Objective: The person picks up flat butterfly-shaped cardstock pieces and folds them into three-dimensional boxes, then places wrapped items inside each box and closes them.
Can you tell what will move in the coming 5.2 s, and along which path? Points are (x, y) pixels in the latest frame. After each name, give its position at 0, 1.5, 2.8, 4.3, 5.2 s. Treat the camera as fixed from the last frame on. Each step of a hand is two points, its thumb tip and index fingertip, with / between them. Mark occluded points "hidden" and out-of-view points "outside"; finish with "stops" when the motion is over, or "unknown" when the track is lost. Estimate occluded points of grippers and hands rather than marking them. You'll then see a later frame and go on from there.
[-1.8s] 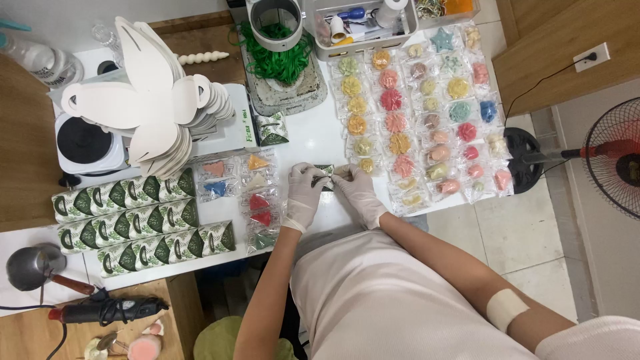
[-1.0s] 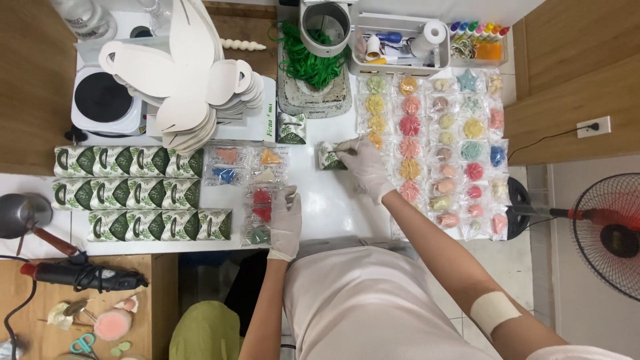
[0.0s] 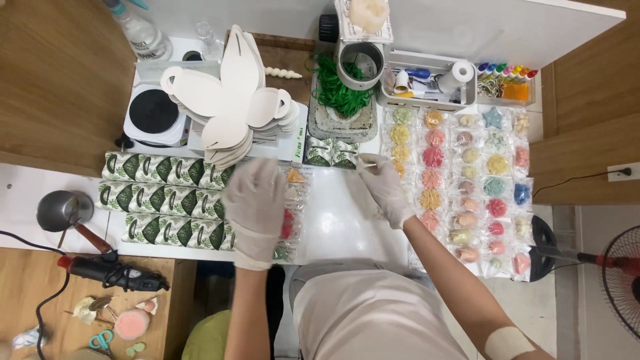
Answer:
green leaf-patterned cardstock box: (236, 103) (344, 227) (336, 224) (342, 219) (355, 216)
wrapped yellow flower-shaped item: (384, 206) (384, 206) (369, 212) (342, 218) (352, 213)
left hand: (282, 179)/(271, 161) (341, 253)/(337, 255) (311, 246)/(309, 234) (321, 219)/(297, 214) (348, 217)/(340, 193)
right hand: (360, 169)/(361, 157) (389, 214)/(386, 205) (368, 224)/(370, 210) (369, 230)/(369, 231) (361, 218)/(373, 205)

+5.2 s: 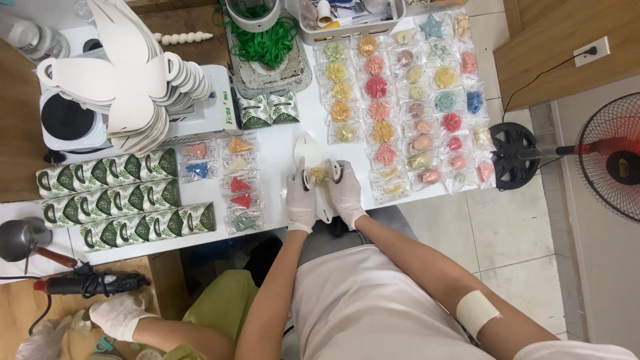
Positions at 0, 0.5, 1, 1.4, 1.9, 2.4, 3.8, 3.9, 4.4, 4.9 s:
green leaf-patterned cardstock box: (317, 177) (319, 177) (320, 177) (318, 178) (330, 177) (331, 174) (324, 178) (325, 179) (327, 180) (330, 177)
left hand: (314, 180)/(301, 158) (325, 187)/(319, 159) (325, 189)/(322, 160) (325, 191)/(320, 161) (325, 190)/(329, 174) (331, 180)/(327, 175) (324, 188)/(314, 174) (325, 188)/(317, 176) (326, 185)/(324, 182) (329, 184)/(324, 177)
right hand: (327, 178)/(337, 162) (331, 187)/(323, 169) (326, 187)/(326, 175) (321, 182)/(324, 180) (330, 190)/(334, 187) (336, 176)/(337, 170) (331, 179)/(327, 174) (331, 180)/(329, 174) (334, 178)/(330, 171) (338, 176)/(337, 170)

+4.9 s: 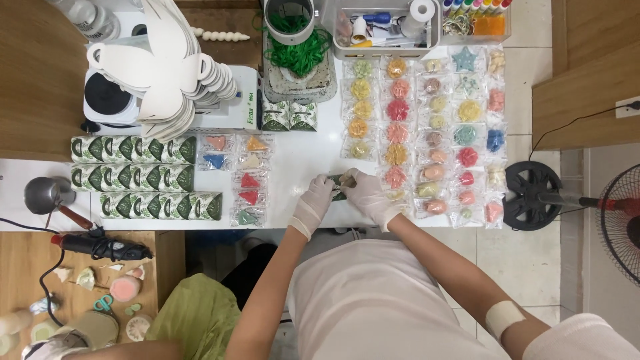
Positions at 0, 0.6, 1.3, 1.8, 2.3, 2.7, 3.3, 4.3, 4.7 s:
left hand: (334, 193)/(330, 186) (328, 196)/(320, 184) (313, 225)/(313, 227) (309, 206)/(309, 196) (328, 196)/(321, 180) (329, 196)/(326, 187) (332, 196)/(330, 187) (333, 187)/(335, 183) (320, 203)/(302, 197)
right hand: (344, 187)/(344, 181) (340, 189)/(340, 178) (327, 189)/(314, 178) (337, 191)/(334, 186) (339, 194)/(339, 188) (339, 193)/(339, 187) (339, 190)/(343, 190) (343, 186)/(349, 188) (330, 198)/(325, 181)

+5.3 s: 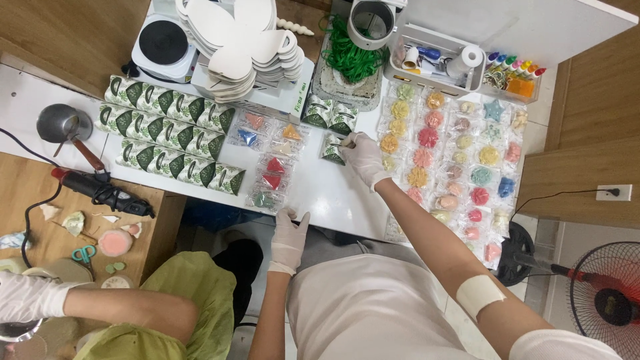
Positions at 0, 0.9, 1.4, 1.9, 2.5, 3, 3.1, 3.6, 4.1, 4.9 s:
green leaf-patterned cardstock box: (243, 40) (243, 40) (230, 40) (236, 30) (346, 211) (349, 202) (349, 203) (347, 202) (351, 203) (340, 201)
wrapped pale yellow-green item: (388, 162) (388, 162) (388, 162) (388, 162) (384, 166) (372, 195) (357, 201) (350, 199) (353, 202) (345, 199)
left hand: (309, 218)/(292, 212) (210, 74)/(186, 87) (181, 71)/(163, 74) (156, 37)/(159, 55) (307, 237)/(310, 250) (319, 216)/(316, 219) (319, 214)/(316, 216) (318, 213)/(315, 213) (333, 230)/(325, 239) (343, 201)/(327, 188)
right hand: (341, 149)/(345, 148) (378, 208)/(381, 196) (407, 221)/(408, 214) (387, 169)/(375, 173) (386, 160)/(382, 160) (371, 205)/(374, 195) (356, 211)/(361, 195) (351, 204)/(354, 195) (378, 217)/(384, 208) (355, 205)/(364, 201)

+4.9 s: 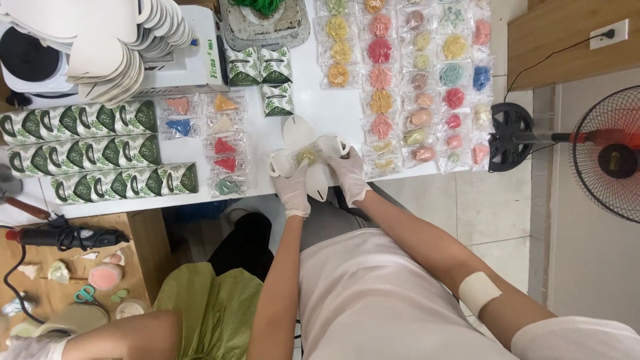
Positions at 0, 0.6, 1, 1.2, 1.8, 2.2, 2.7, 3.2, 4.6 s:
left hand: (306, 160)/(287, 151) (305, 157)/(286, 151) (306, 157)/(286, 137) (307, 164)/(298, 131) (316, 165)/(308, 136) (312, 168)/(309, 140) (305, 164)/(301, 159) (283, 176)/(258, 161) (302, 157)/(296, 154)
right hand: (324, 158)/(333, 150) (313, 156)/(322, 147) (312, 159)/(320, 137) (315, 166)/(318, 136) (321, 160)/(312, 152) (306, 160)/(310, 156) (313, 162)/(316, 157) (314, 163)/(313, 159) (312, 150)/(313, 140)

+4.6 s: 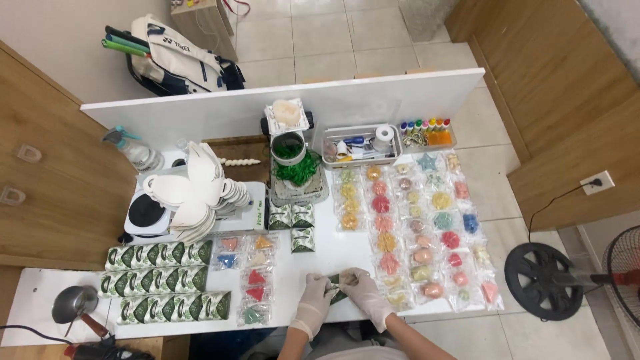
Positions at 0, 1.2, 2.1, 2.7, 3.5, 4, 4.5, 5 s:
green leaf-patterned cardstock box: (335, 288) (349, 281) (344, 286) (336, 297) (305, 277) stops
flat white butterfly-shaped cardstock: (198, 193) (198, 193) (198, 193) (198, 193) (198, 193) (198, 193) (201, 192) (176, 186)
left hand: (332, 292)/(328, 290) (332, 289)/(333, 281) (338, 290)/(338, 284) (330, 298)/(329, 291) (304, 282)/(288, 266) (176, 217)/(154, 238) (158, 225)/(148, 229) (88, 231)/(89, 226)
right hand: (342, 287)/(343, 278) (356, 282)/(357, 279) (352, 281)/(354, 275) (341, 299)/(348, 289) (311, 287)/(322, 273) (351, 302)/(352, 286) (366, 300)/(367, 292) (370, 282)/(366, 277)

